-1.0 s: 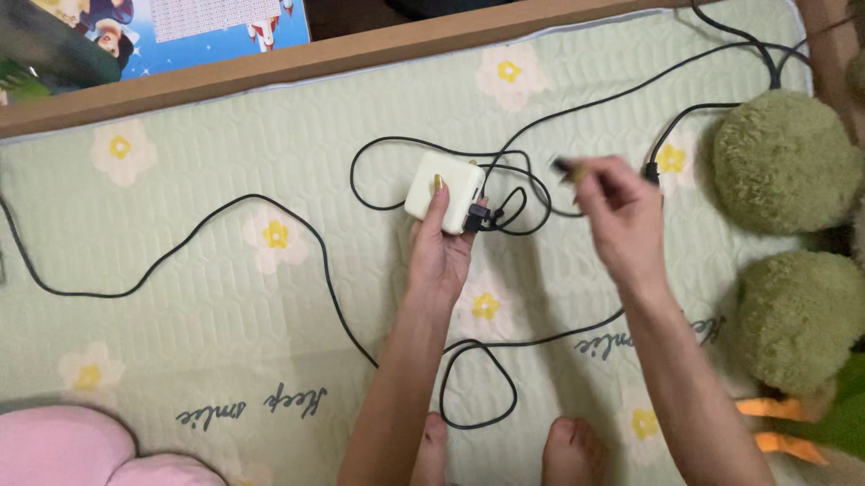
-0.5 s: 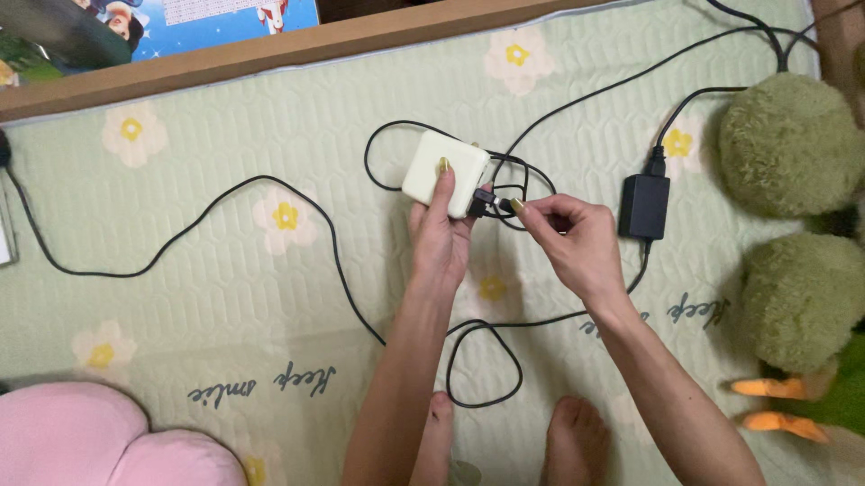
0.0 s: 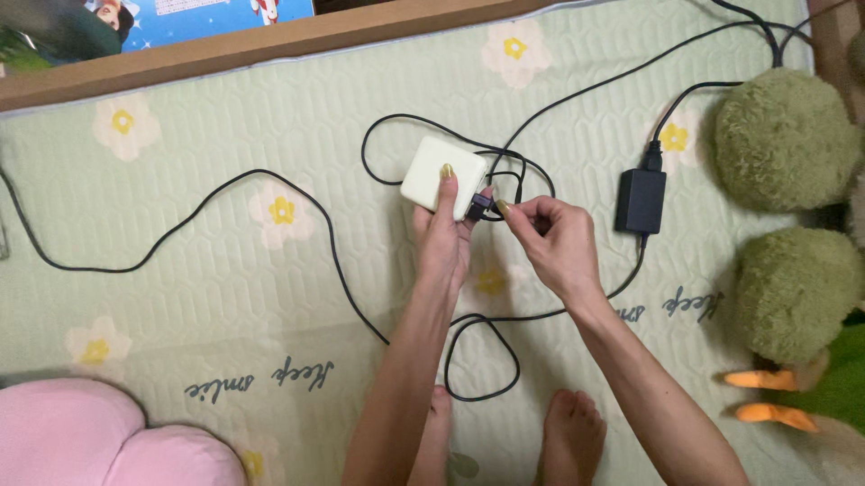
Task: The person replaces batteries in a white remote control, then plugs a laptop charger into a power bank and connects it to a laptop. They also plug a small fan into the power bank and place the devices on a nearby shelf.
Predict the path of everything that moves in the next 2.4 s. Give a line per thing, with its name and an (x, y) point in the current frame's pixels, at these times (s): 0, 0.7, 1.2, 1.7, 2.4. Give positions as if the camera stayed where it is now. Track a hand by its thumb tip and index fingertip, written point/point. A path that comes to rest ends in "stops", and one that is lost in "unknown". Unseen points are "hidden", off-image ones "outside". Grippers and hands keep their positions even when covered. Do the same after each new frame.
white square power bank: (442, 177) (448, 197) (451, 193) (442, 197) (442, 197)
black laptop charger with cord: (639, 201) (639, 201) (641, 197) (603, 195) (610, 177)
left hand: (446, 176)/(451, 165) (455, 210)/(439, 227) (432, 203)/(430, 213) (443, 190)/(430, 177) (498, 213)/(490, 195)
right hand: (508, 210)/(512, 221) (486, 230)/(489, 219) (484, 307)/(489, 290) (555, 58)/(579, 57) (628, 290)/(627, 262)

